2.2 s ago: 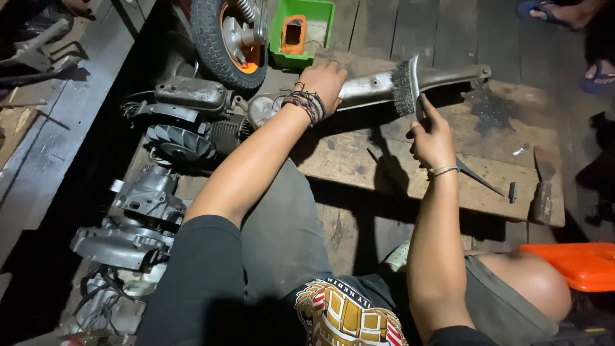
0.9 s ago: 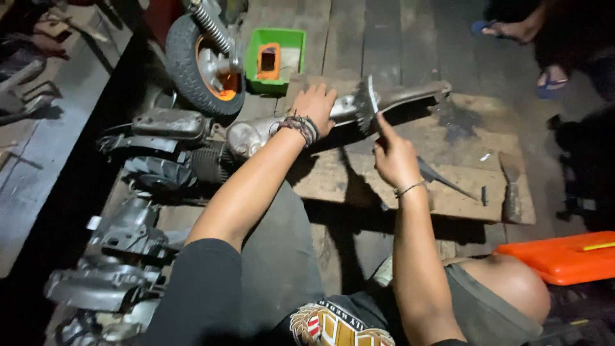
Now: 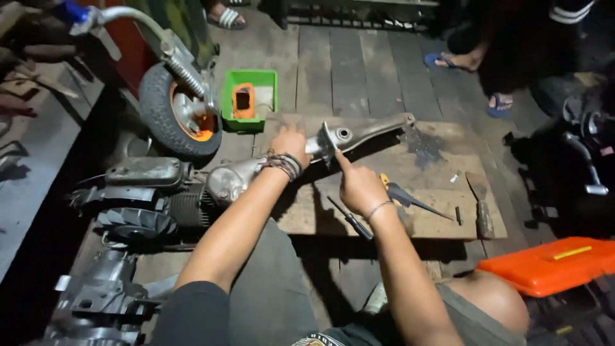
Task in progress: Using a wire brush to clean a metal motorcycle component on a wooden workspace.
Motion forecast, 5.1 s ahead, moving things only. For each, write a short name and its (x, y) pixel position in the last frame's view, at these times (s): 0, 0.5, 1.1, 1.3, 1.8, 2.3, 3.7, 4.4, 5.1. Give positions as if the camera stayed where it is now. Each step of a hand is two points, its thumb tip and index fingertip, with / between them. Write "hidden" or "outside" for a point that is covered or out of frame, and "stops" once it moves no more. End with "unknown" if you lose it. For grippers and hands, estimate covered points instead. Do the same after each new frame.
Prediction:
wire brush: (328, 141) (332, 125) (354, 108) (340, 127) (316, 103) (324, 112) (332, 125) (325, 113) (326, 111)
right hand: (346, 184)/(336, 154) (342, 167)/(338, 139) (364, 142)/(359, 118) (351, 168)/(347, 139) (323, 147)/(323, 116) (332, 157)/(331, 127) (353, 172)/(341, 134) (347, 161)/(331, 123) (342, 158)/(332, 118)

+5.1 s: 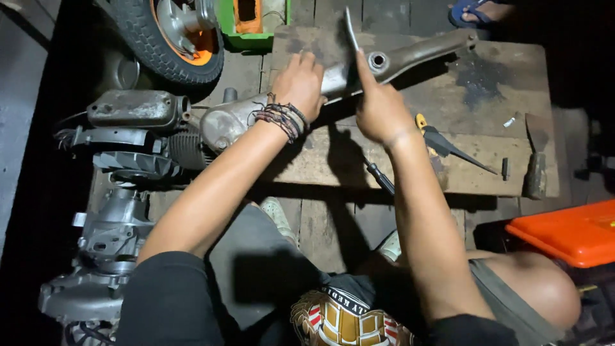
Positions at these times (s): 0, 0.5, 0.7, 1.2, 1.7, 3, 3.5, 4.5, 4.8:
wire brush: (351, 37) (347, 11) (377, 7) (343, 40) (349, 42) (335, 56) (376, 38) (332, 55) (345, 45)
left hand: (323, 100)/(316, 70) (323, 99)/(315, 71) (322, 101)/(311, 74) (322, 100)/(314, 72) (325, 103)/(312, 71) (321, 102)/(307, 74) (306, 105)/(292, 79) (291, 107)/(279, 87) (275, 109)/(261, 91)
right hand: (368, 107)/(358, 48) (363, 85)/(356, 24) (377, 84)/(384, 29) (350, 114)/(350, 69) (352, 109)/(355, 67) (341, 117)/(339, 79) (359, 100)/(375, 69) (336, 117)/(337, 84) (335, 108)/(344, 74)

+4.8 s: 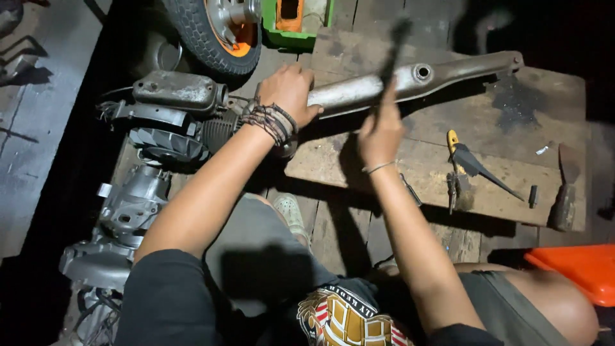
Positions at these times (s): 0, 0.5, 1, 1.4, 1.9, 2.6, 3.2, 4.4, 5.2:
wire brush: (395, 54) (382, 61) (427, 50) (344, 72) (313, 78) (321, 65) (347, 105) (475, 103) (465, 75)
left hand: (317, 108)/(306, 89) (320, 114)/(304, 86) (315, 113)/(299, 81) (314, 112)/(298, 83) (282, 119)/(257, 91) (278, 122)/(237, 113) (274, 122)/(243, 93) (337, 109)/(343, 79) (336, 102)/(346, 73)
right hand: (374, 114)/(391, 82) (373, 120)/(388, 88) (403, 105)/(430, 77) (358, 138)/(358, 97) (332, 144)/(326, 104) (338, 137)/(330, 93) (351, 161)/(357, 126) (452, 130)/(480, 112) (442, 119)/(470, 88)

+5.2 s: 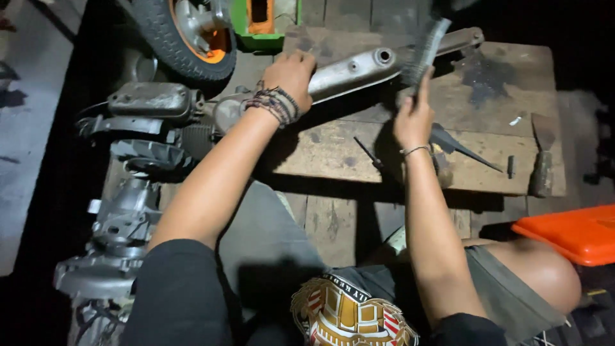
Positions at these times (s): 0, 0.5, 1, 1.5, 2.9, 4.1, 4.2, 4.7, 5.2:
wire brush: (426, 55) (387, 49) (367, 33) (387, 16) (352, 21) (370, 17) (390, 10) (338, 37) (343, 36)
right hand: (411, 101)/(432, 67) (387, 99)/(398, 60) (380, 84)/(374, 40) (388, 85)/(392, 34) (376, 92)/(358, 40) (380, 76)/(378, 23) (403, 75)/(398, 19) (370, 103)/(347, 58) (368, 105)/(352, 58)

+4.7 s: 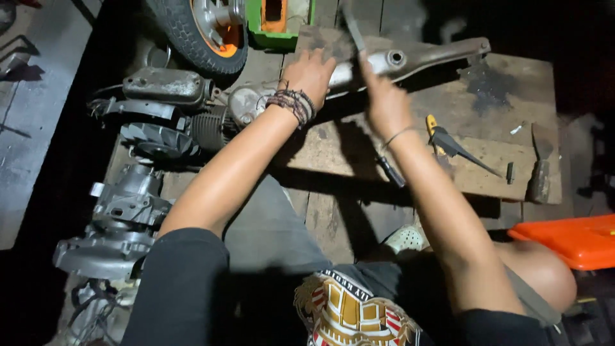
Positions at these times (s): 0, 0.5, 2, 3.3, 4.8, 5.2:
wire brush: (354, 34) (359, 33) (379, 32) (365, 45) (388, 31) (376, 40)
left hand: (313, 90)/(330, 63) (312, 93)/(331, 63) (315, 96)/(329, 63) (329, 88)/(331, 63) stops
right hand: (380, 99)/(362, 54) (378, 101)/(366, 55) (372, 93)/(384, 58) (381, 101)/(377, 64) (386, 97)/(393, 57) (382, 96)/(385, 61)

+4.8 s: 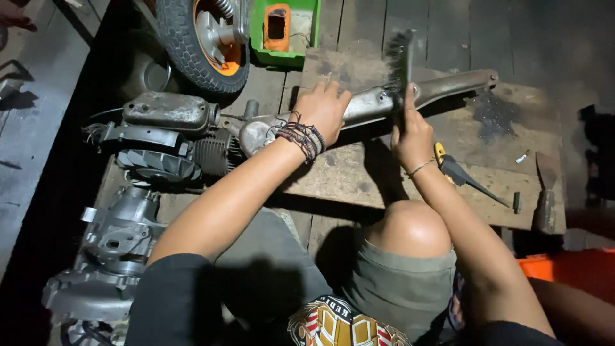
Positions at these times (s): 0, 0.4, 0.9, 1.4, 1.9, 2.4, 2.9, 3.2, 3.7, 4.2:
wire brush: (403, 64) (390, 72) (393, 71) (411, 64) (416, 70) (422, 77) (416, 72) (415, 70) (400, 60) (415, 73)
right hand: (397, 127)/(409, 91) (393, 126)/(400, 94) (397, 129)/(404, 92) (404, 127)/(416, 92) (416, 131)/(424, 95) (419, 128)/(432, 101) (411, 125)/(422, 99) (413, 121)/(422, 96) (407, 123)/(412, 83) (414, 130)/(420, 107)

